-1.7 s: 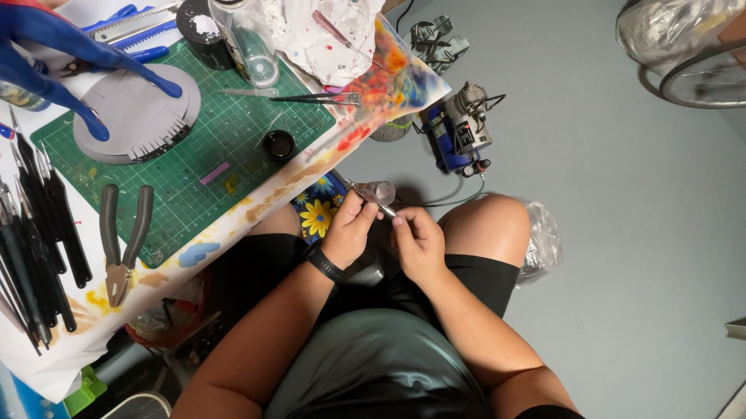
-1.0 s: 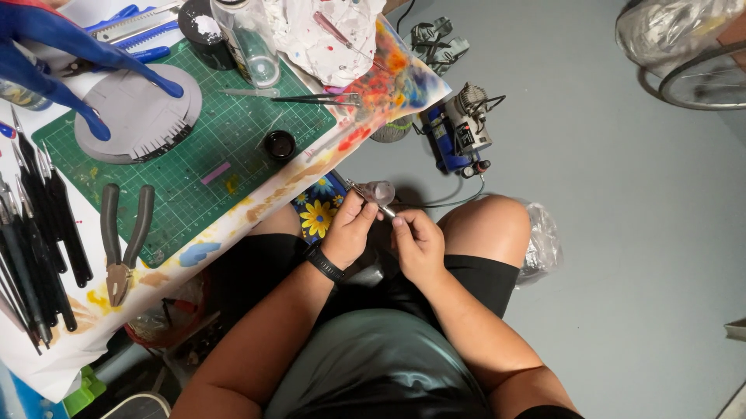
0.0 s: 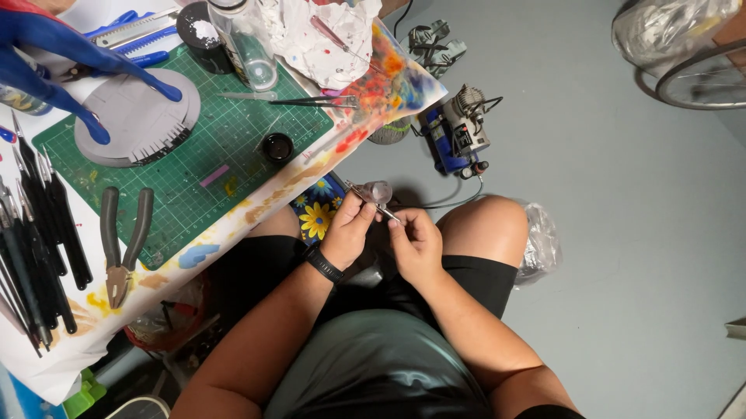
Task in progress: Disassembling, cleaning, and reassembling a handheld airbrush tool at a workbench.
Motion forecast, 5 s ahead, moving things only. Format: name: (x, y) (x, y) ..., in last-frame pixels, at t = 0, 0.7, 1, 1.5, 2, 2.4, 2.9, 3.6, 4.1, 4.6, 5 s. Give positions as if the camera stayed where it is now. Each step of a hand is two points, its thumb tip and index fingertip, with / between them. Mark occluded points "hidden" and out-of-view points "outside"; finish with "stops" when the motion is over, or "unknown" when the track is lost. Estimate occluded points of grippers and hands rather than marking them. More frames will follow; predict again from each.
silver airbrush with clear cup: (373, 196) (372, 195) (372, 195) (372, 194) (364, 191) (358, 187) (369, 192) (360, 186) (356, 181) (351, 180) (348, 180)
small metal spring guide: (393, 215) (393, 216) (393, 216) (391, 214) (391, 215) (395, 218) (398, 217) (397, 213) (402, 147) (381, 118) (363, 95)
left hand: (371, 201)/(381, 198) (372, 202)/(381, 194) (371, 201)/(380, 194) (370, 201)/(380, 197) (364, 198)/(374, 195) (359, 195)/(369, 190) (369, 200)/(379, 197) (361, 194)/(371, 194) (358, 190)/(367, 188) (353, 190)/(361, 188) (352, 188)/(362, 184)
right hand: (392, 220)/(393, 219) (393, 220)/(395, 216) (392, 220)/(392, 220) (395, 218)/(391, 222) (392, 219)/(395, 218) (393, 221)/(396, 218) (394, 218)/(393, 212) (397, 216)/(397, 212) (391, 150)/(389, 146) (321, 116)/(322, 110) (370, 176)/(370, 165)

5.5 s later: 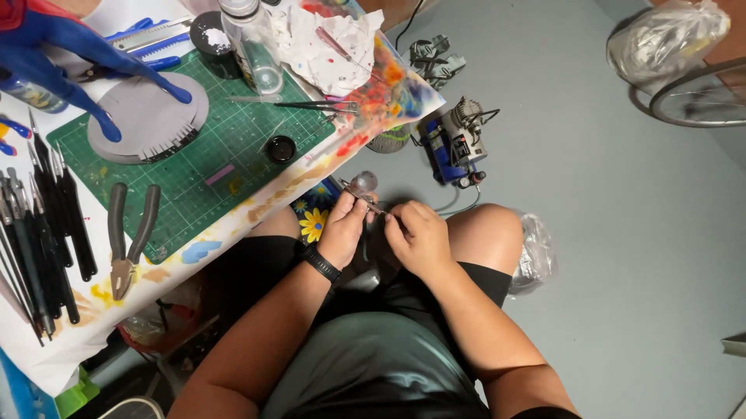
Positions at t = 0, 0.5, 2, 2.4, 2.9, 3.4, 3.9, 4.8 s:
silver airbrush with clear cup: (361, 192) (358, 189) (378, 205) (386, 213) (374, 208) (386, 209) (382, 213) (378, 218)
left hand: (363, 199)/(372, 195) (359, 196)/(368, 197) (374, 200)/(388, 207) (388, 210)/(393, 213) (372, 202)/(385, 204) (381, 207)/(390, 212) (377, 207)/(387, 206) (371, 209)/(383, 210)
right hand: (386, 215)/(389, 217) (387, 218)/(392, 224) (367, 231)/(370, 239) (366, 235)/(372, 241) (397, 229)/(390, 215) (387, 221)/(394, 223) (385, 227)/(395, 228) (383, 237)/(392, 235)

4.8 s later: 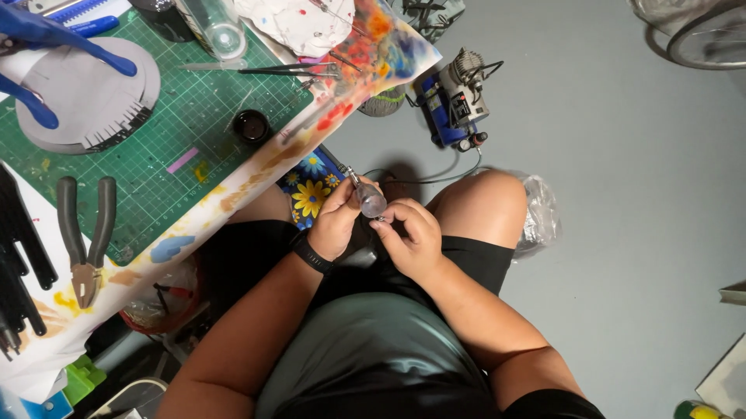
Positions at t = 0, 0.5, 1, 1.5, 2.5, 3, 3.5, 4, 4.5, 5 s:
silver airbrush with clear cup: (367, 198) (375, 199) (370, 198) (371, 198) (376, 197) (378, 198) stops

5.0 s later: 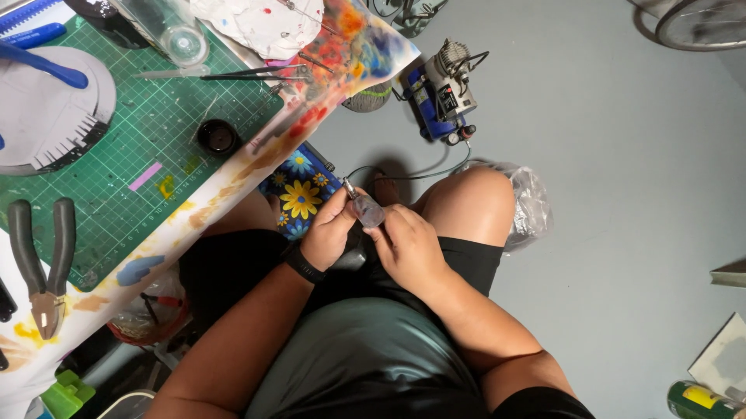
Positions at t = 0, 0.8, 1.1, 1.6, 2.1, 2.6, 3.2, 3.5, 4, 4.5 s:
silver airbrush with clear cup: (365, 207) (374, 203) (380, 206) (374, 197) stops
left hand: (355, 195)/(369, 197) (369, 202)/(375, 207) (375, 208)/(377, 210) (371, 205)/(373, 208) (373, 213)/(375, 210) (375, 213)/(377, 207) stops
right hand: (365, 224)/(379, 226) (376, 220)/(378, 214) (377, 218)/(378, 217) (379, 204)/(385, 196) (383, 211)/(390, 206) stops

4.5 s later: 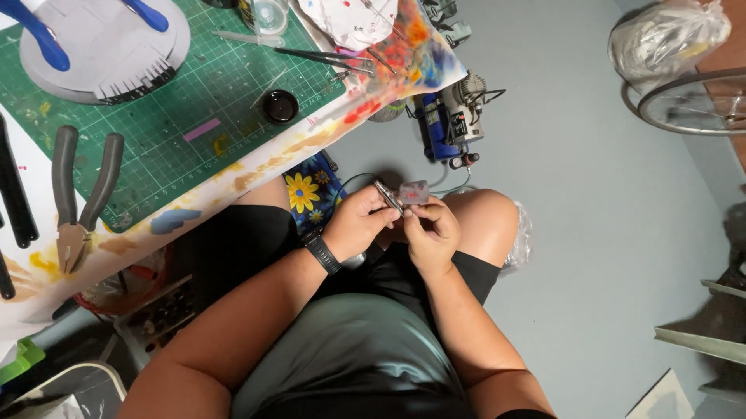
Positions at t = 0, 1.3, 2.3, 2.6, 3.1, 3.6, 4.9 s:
silver airbrush with clear cup: (399, 197) (406, 219) (399, 233) (397, 234) (401, 233) (402, 231) (409, 215)
thin metal needle guide rod: hidden (428, 253) (427, 267) (427, 268) (431, 266) (431, 265) (434, 244)
left hand: (398, 211)/(401, 205) (411, 224)/(412, 216) (406, 234)/(404, 233) (403, 235)/(403, 233) (407, 234)/(405, 232) (407, 231)/(407, 227) (406, 225)/(408, 215)
right hand: (408, 210)/(414, 211) (413, 230)/(418, 237) (411, 243)/(415, 247) (412, 244)/(416, 248) (416, 238)/(417, 246) (413, 237)/(418, 245) (417, 223)/(419, 229)

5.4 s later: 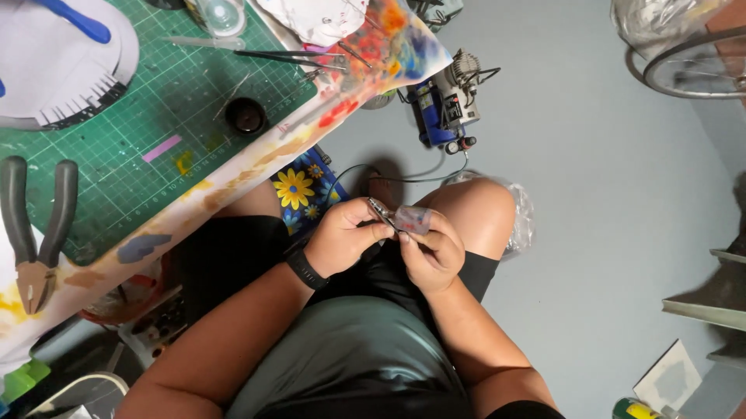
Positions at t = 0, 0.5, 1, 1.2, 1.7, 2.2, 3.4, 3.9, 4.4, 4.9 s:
silver airbrush with clear cup: (397, 219) (399, 219) (387, 231) (385, 233) (385, 234) (390, 230) (389, 211) (391, 194) (424, 118) (424, 119)
thin metal needle guide rod: (424, 249) (425, 249) (417, 273) (419, 278) (411, 275) (416, 270) (413, 239) (410, 228) hidden hidden
left hand: (395, 230)/(396, 222) (394, 227)/(394, 225) (394, 230)/(393, 228) (393, 233)/(392, 230) (393, 233)/(390, 232) (391, 232)/(390, 226) (389, 217)/(394, 209) (393, 205)/(400, 201) (423, 136)/(433, 134) (421, 138)/(428, 139)
right hand: (399, 232)/(406, 231) (402, 229)/(409, 231) (398, 246)/(403, 249) (399, 246)/(403, 248) (394, 248)/(399, 248) (396, 241)/(402, 246) (396, 222)/(400, 222) (397, 212)/(401, 213) (428, 140)/(432, 145) (428, 141)/(430, 148)

